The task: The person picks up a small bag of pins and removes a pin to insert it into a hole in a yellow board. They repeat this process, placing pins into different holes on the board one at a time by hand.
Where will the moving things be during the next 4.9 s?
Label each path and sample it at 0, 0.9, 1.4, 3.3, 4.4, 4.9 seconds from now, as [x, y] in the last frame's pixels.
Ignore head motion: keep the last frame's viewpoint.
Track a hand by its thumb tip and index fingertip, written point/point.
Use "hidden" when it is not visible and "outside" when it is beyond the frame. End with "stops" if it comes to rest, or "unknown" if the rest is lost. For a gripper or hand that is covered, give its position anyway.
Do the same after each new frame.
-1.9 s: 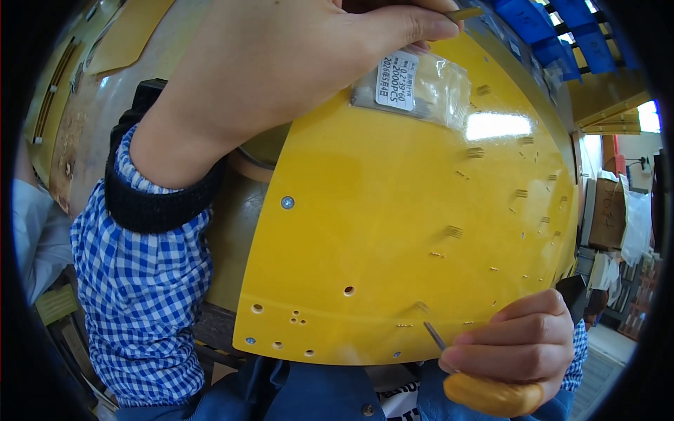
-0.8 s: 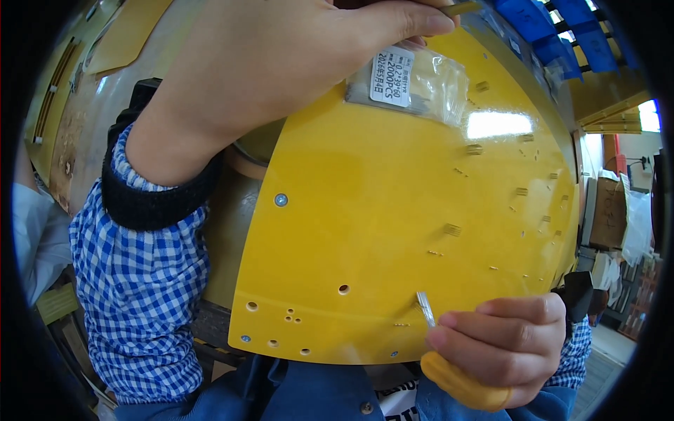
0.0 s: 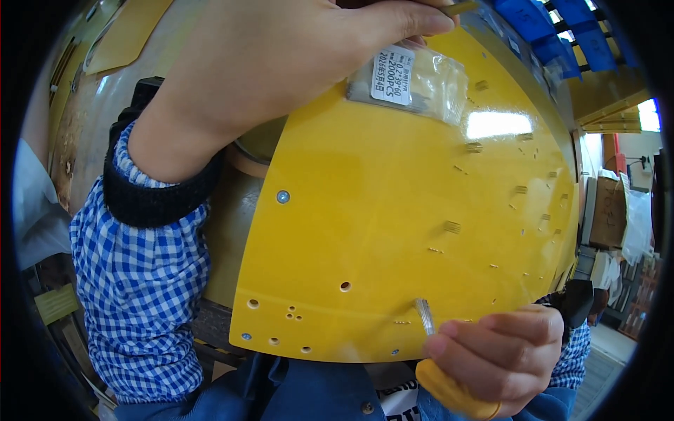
small bunch of thin metal pins: [425, 317] [433, 333] [434, 342] [428, 338] [423, 315] [413, 325]
flat wide bundle of metal pins: [459, 7] [468, 6] [400, 371] hidden hidden [455, 55]
right hand: [433, 372]/[434, 367] [449, 383]/[446, 376] [460, 382]/[445, 381] [449, 383]/[445, 379] [426, 378]/[420, 363] [436, 401]/[437, 387]

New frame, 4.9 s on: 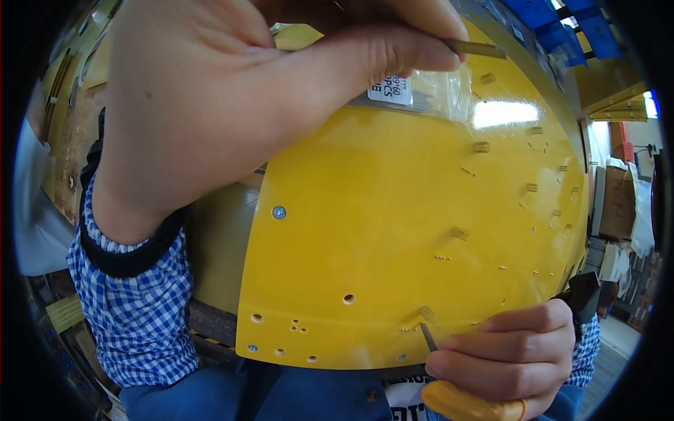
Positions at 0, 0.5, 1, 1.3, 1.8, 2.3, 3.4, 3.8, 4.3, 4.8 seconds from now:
small bunch of thin metal pins: [429, 338] [439, 355] [451, 342] [449, 368] [450, 358] [486, 306] [484, 313] [468, 347] [507, 346] [497, 339]
flat wide bundle of metal pins: [476, 48] [532, 69] [520, 64] [518, 70] [489, 66] [493, 66] [454, 25] [405, 7] outside outside
left hand: [358, 51]/[386, 28] [381, 58]/[432, 37] [404, 61]/[461, 58] [398, 47]/[454, 48] [400, 64]/[444, 69] [450, 75]/[496, 83] [375, 35]/[410, 32] [388, 19]/[405, 17] outside outside
right hand: [451, 413]/[451, 402] [452, 405]/[442, 403] [440, 399]/[436, 394] outside/[454, 417] [463, 413]/[473, 402] [459, 374]/[478, 360] [455, 363]/[464, 366] [493, 402]/[506, 383] [516, 398]/[531, 377] [509, 390]/[516, 374]

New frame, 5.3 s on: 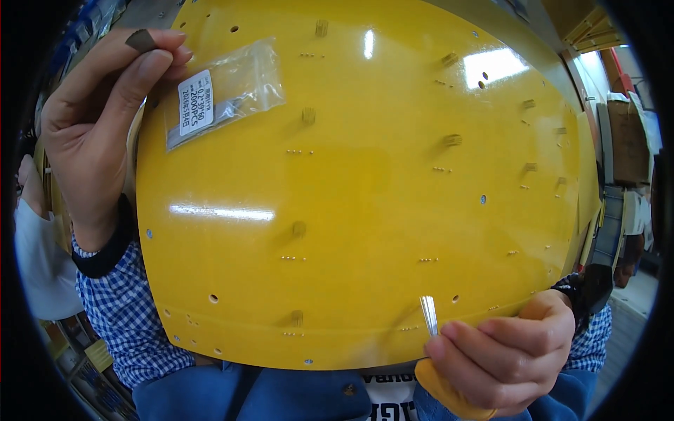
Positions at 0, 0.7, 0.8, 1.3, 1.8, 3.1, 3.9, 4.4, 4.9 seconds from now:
flat wide bundle of metal pins: [141, 41] [149, 36] [150, 36] [152, 35] [152, 33] [153, 38] [148, 46] [144, 50] [152, 45]
left hand: [143, 74]/[164, 47] [148, 72]/[172, 43] [149, 72]/[172, 44] [146, 79]/[167, 48] [150, 71]/[171, 45] [145, 78]/[163, 49] [149, 84]/[173, 49] [149, 82]/[172, 50] [151, 88]/[177, 45]
right hand: [444, 380]/[439, 364] [451, 360]/[440, 371] [450, 357]/[439, 368] [440, 354]/[435, 365] [445, 365]/[436, 370] [443, 352]/[432, 364] [447, 357]/[442, 364] [450, 359]/[441, 369] [440, 367]/[427, 375]

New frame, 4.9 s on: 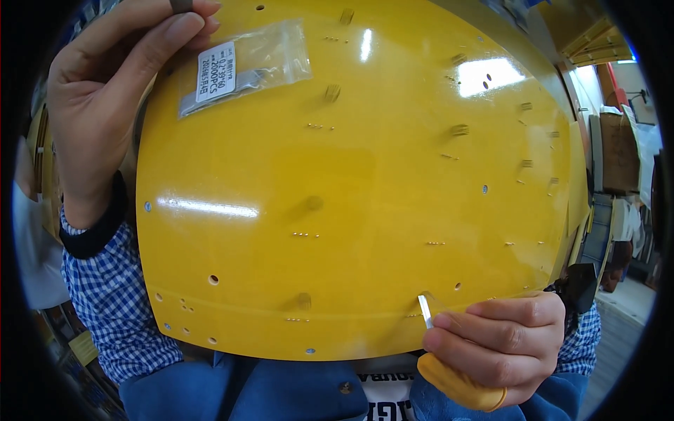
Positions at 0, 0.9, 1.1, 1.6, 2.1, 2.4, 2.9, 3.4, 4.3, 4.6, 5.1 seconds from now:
small bunch of thin metal pins: [425, 312] [426, 311] [430, 306] [426, 307] [432, 327] [426, 307] [430, 311] [436, 321] [433, 301] [430, 315] [423, 313]
flat wide bundle of metal pins: [181, 5] hidden hidden hidden hidden hidden hidden [181, 1] [170, 8] [173, 9] [161, 9]
left hand: [170, 49]/[206, 10] [164, 45]/[193, 14] [169, 46]/[195, 17] [165, 40]/[191, 12] [175, 40]/[206, 11] [165, 43]/[192, 16] [160, 52]/[195, 11] [172, 36]/outside [156, 52]/[186, 19] [155, 55]/[188, 15] [153, 54]/[175, 23]
right hand: [444, 353]/[432, 362] [427, 373]/[433, 361] [428, 358]/[423, 362] [426, 354]/[419, 363] [438, 355]/[433, 364] [435, 351]/[431, 358] [433, 340]/[422, 357] [442, 370]/[437, 372] [444, 374]/[449, 357] [443, 351]/[441, 362] [436, 379]/[439, 360]

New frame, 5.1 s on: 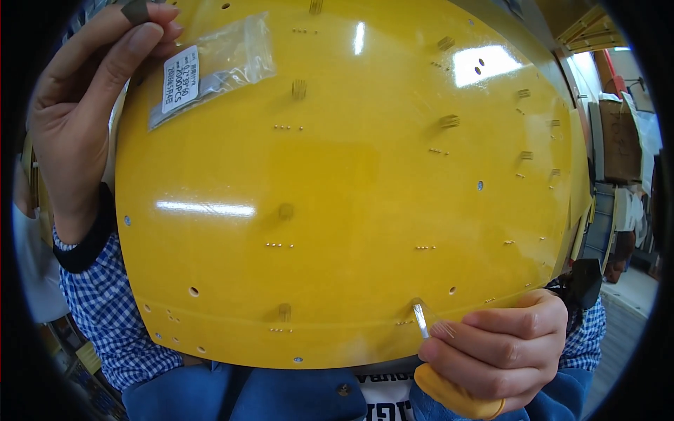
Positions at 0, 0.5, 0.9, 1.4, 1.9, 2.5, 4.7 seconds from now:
small bunch of thin metal pins: [421, 321] [424, 309] [431, 346] [458, 293] [457, 292] [450, 277] hidden
flat wide bundle of metal pins: [136, 12] [135, 12] [133, 7] [121, 19] [129, 16] [131, 17] [455, 354]
left hand: [130, 57]/[152, 24] [128, 59]/[148, 26] [126, 54]/[150, 8] [115, 60]/[142, 16] [124, 57]/[148, 24] [129, 54]/[153, 15] [437, 351]/[454, 354]
right hand: [434, 389]/[437, 371] [429, 374]/[427, 362] [460, 416]/[462, 404] [447, 337]/[434, 356] [444, 328]/[430, 349] [443, 324]/[431, 330] unknown

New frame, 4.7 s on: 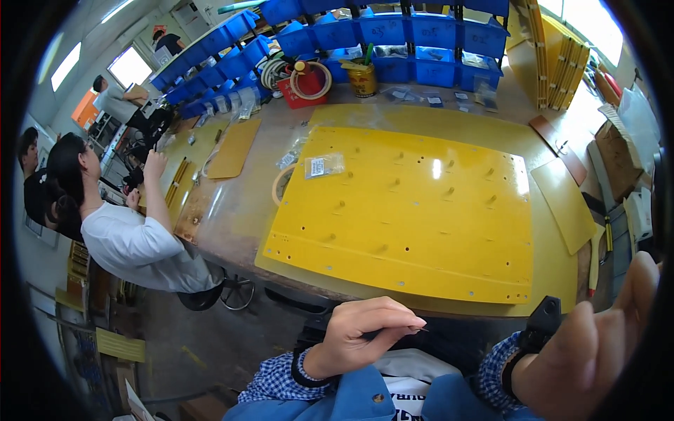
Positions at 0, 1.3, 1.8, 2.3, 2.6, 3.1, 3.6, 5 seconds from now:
flat wide bundle of metal pins: [421, 329] [420, 331] [422, 328] [421, 323] [418, 327] [411, 332] [412, 334] [229, 148]
left hand: [410, 327]/[416, 324] [407, 330]/[416, 324] [409, 329]/[419, 321] [407, 324]/[418, 317] [387, 323]/[397, 317] [399, 334]/[410, 325] [403, 338]/[413, 330] [237, 160]/[238, 152]

